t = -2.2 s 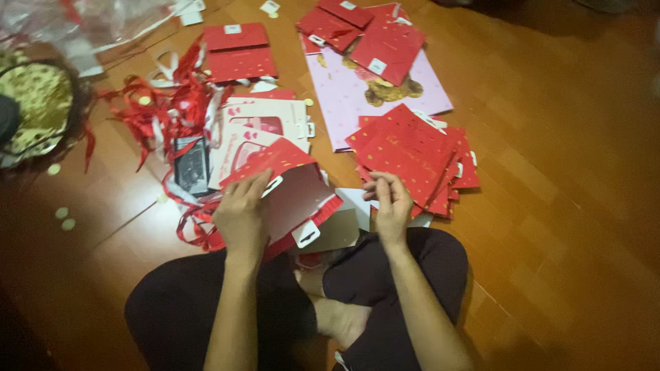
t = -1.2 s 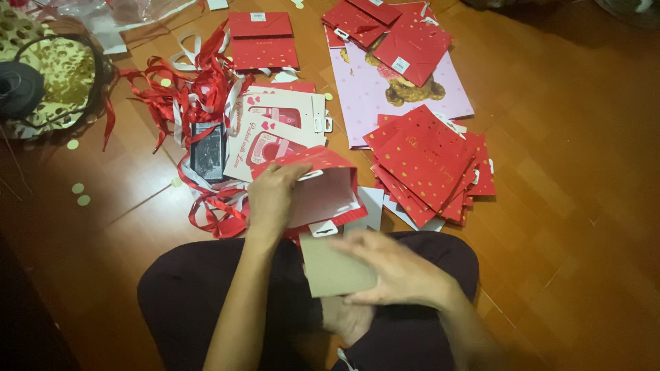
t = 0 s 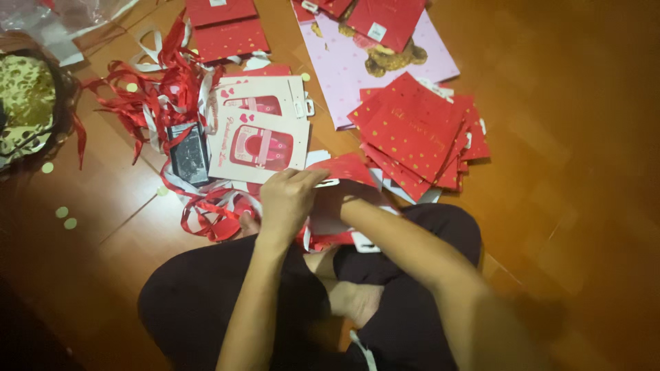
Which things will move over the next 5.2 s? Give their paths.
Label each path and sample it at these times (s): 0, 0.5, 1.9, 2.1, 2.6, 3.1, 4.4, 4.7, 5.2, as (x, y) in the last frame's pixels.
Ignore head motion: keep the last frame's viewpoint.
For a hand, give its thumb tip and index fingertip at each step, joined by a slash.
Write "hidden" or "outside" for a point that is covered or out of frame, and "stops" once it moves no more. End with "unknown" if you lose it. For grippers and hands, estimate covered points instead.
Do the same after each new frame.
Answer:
red Valentine's gift bag with gold hearts: (340, 198) (346, 206) (322, 168) (321, 177) (312, 173) (315, 185) (363, 124) (411, 138) (415, 144)
red gift tag with white heart: hidden hidden hidden hidden (335, 202) (335, 202) (335, 202) (335, 202) (316, 200)
left hand: (314, 183)/(325, 174) (316, 186)/(324, 170) (275, 166)/(255, 143) (303, 191)/(270, 150) (283, 189)/(275, 156) (287, 192)/(284, 169) (287, 170)/(280, 160) (297, 187)/(289, 165) (304, 186)/(283, 165)
right hand: (314, 213)/(311, 206) (307, 212)/(307, 206) (358, 192)/(379, 146) (343, 186)/(353, 147) (344, 193)/(340, 173) (337, 188)/(336, 162) (401, 152)/(412, 134) (423, 161)/(436, 147) (313, 203)/(309, 188)

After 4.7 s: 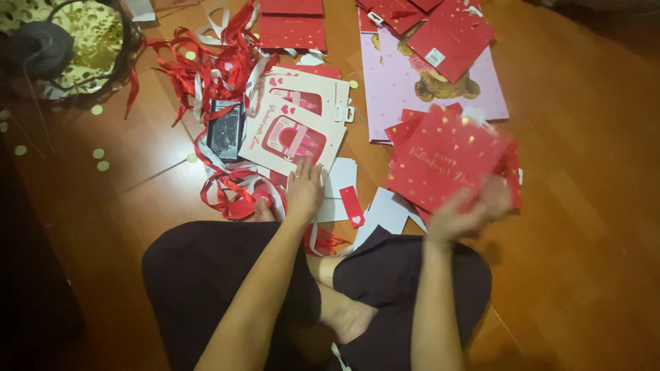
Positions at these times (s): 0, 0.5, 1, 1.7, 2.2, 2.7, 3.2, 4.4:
cream 'Packed with Love' gift bag: (293, 139) (294, 139) (301, 147) (316, 168) (343, 206) (362, 199) (337, 196) (344, 210)
red gift tag with white heart: (352, 206) (338, 203) (345, 197) hidden hidden hidden hidden hidden
left hand: (321, 186)/(318, 163) (327, 187)/(311, 162) (318, 175)/(316, 160) (348, 205)/(321, 168) (337, 200)/(346, 187) (368, 231)/(377, 216) (325, 217)/(345, 200) (319, 168)/(324, 161)
right hand: (456, 187)/(473, 176) (333, 206)/(333, 190) (338, 193)/(341, 176) (354, 194)/(355, 182) (369, 209)/(358, 196) (340, 209)/(338, 198) (331, 198)/(331, 189) (370, 207)/(372, 187)

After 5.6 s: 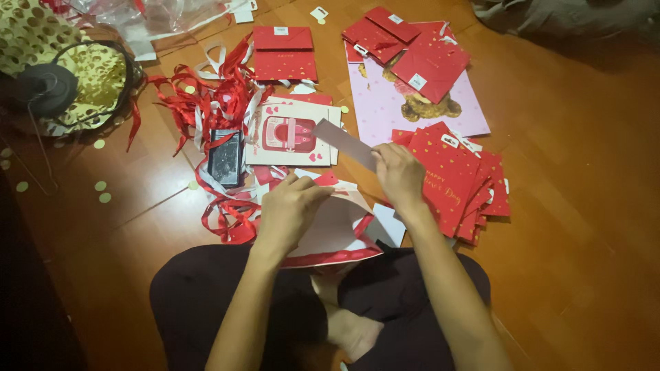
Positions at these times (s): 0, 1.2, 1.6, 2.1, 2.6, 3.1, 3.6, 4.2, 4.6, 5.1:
cream 'Packed with Love' gift bag: (328, 225) (331, 208) (331, 208) (331, 208) (331, 208) (326, 200) (335, 197) (344, 202) (326, 201) (333, 201)
grey cardboard insert: (349, 145) (347, 162) (346, 167) (346, 173) (395, 151) (333, 175) (338, 212) (331, 212) (321, 208) hidden
white cardboard insert: hidden (345, 157) (340, 157) (337, 147) (298, 137) (308, 148) stops
left hand: (326, 199)/(328, 192) (316, 171)/(334, 168) (318, 175)/(333, 169) (312, 169)/(325, 164) (311, 151)/(277, 127) (316, 202)/(307, 176) (303, 215)/(301, 171) (309, 226)/(311, 185) (301, 214)/(297, 181) (311, 234)/(297, 191)
right hand: (376, 156)/(376, 153) (378, 178)/(381, 159) (326, 210)/(389, 155) (326, 214)/(382, 157) (361, 192)/(412, 147) (348, 173)/(353, 164) (371, 219)/(370, 215) (333, 196)/(337, 199) (333, 196)/(332, 197) (324, 200)/(324, 195)

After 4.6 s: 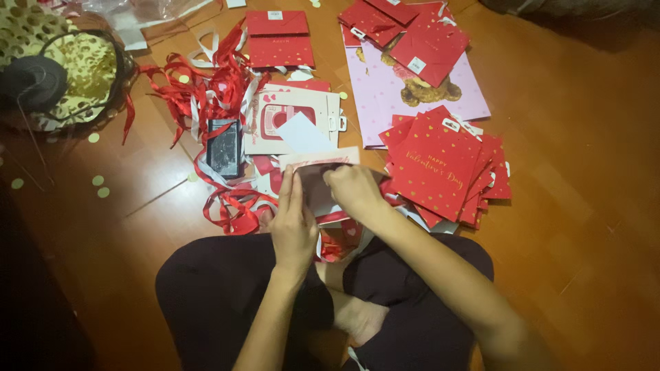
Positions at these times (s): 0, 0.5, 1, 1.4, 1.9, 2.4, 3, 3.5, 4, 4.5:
cream 'Packed with Love' gift bag: (328, 188) (335, 188) (336, 217) (337, 218) (354, 208) (358, 194) (362, 199) (354, 168) (330, 188) (326, 189)
left hand: (302, 202)/(296, 168) (312, 222)/(297, 179) (326, 191)/(329, 183) (330, 200)/(341, 186) (344, 185)/(352, 178) (335, 162)/(346, 153) (343, 171)/(346, 151) (349, 193)/(343, 160) (317, 185)/(285, 148) (262, 169)/(285, 161)
right hand: (334, 183)/(333, 184) (325, 187)/(325, 183) (307, 239)/(311, 229) (332, 226)/(334, 216) (322, 207)/(317, 191) (326, 202)/(335, 181) (319, 226)/(323, 223) (367, 191)/(406, 146) (349, 202)/(366, 177) (354, 197)/(360, 170)

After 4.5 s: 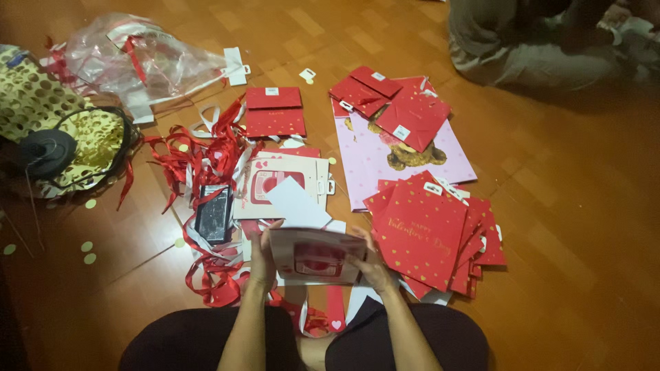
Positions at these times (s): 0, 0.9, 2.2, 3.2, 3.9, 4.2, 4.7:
cream 'Packed with Love' gift bag: (318, 256) (320, 259) (329, 245) (343, 236) (349, 254) (348, 294) (359, 297)
left hand: (260, 234)/(282, 225) (280, 241)/(286, 247) (292, 255)/(290, 249) (296, 256)/(303, 251) (299, 249)/(303, 236) (300, 255)/(303, 231) (314, 261)/(311, 227)
right hand: (347, 261)/(353, 234) (351, 258)/(349, 254) (354, 257)/(355, 255) (413, 236)/(415, 206) (401, 255)/(390, 251) (377, 284)/(362, 273) (332, 296)/(318, 288)

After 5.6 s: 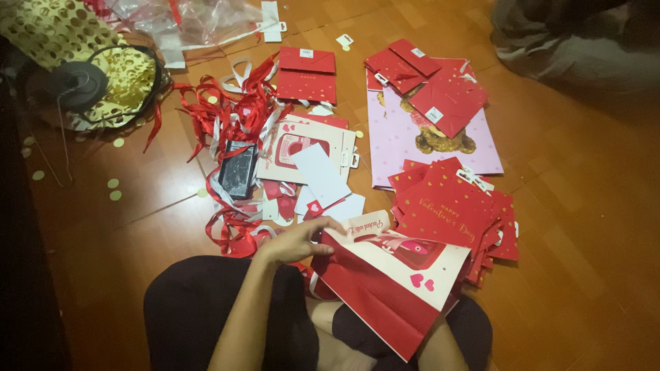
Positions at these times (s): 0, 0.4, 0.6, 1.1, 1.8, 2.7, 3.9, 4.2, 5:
cream 'Packed with Love' gift bag: (390, 278) (379, 244) (374, 197) (347, 187) (439, 190) (448, 224) (456, 214) (427, 193) (332, 224)
stack of red gift bags: (454, 218) (454, 218) (454, 218) (454, 218) (454, 218) (502, 199) (485, 193) (473, 172) (327, 211)
left hand: (330, 252)/(339, 237) (322, 227)/(319, 226) (314, 213)/(312, 209) (333, 226)/(333, 210) (411, 191)/(404, 171) (458, 207)/(432, 162) (449, 197)/(447, 168) (434, 157)/(436, 139) (396, 189)/(412, 166)
right hand: (377, 274)/(362, 266) (413, 255)/(399, 239) (479, 248)/(489, 218) (322, 256)/(333, 220) (461, 220)/(476, 209) (467, 222)/(510, 234) (487, 224)/(504, 216) (460, 218)/(467, 216) (400, 198)/(409, 198)

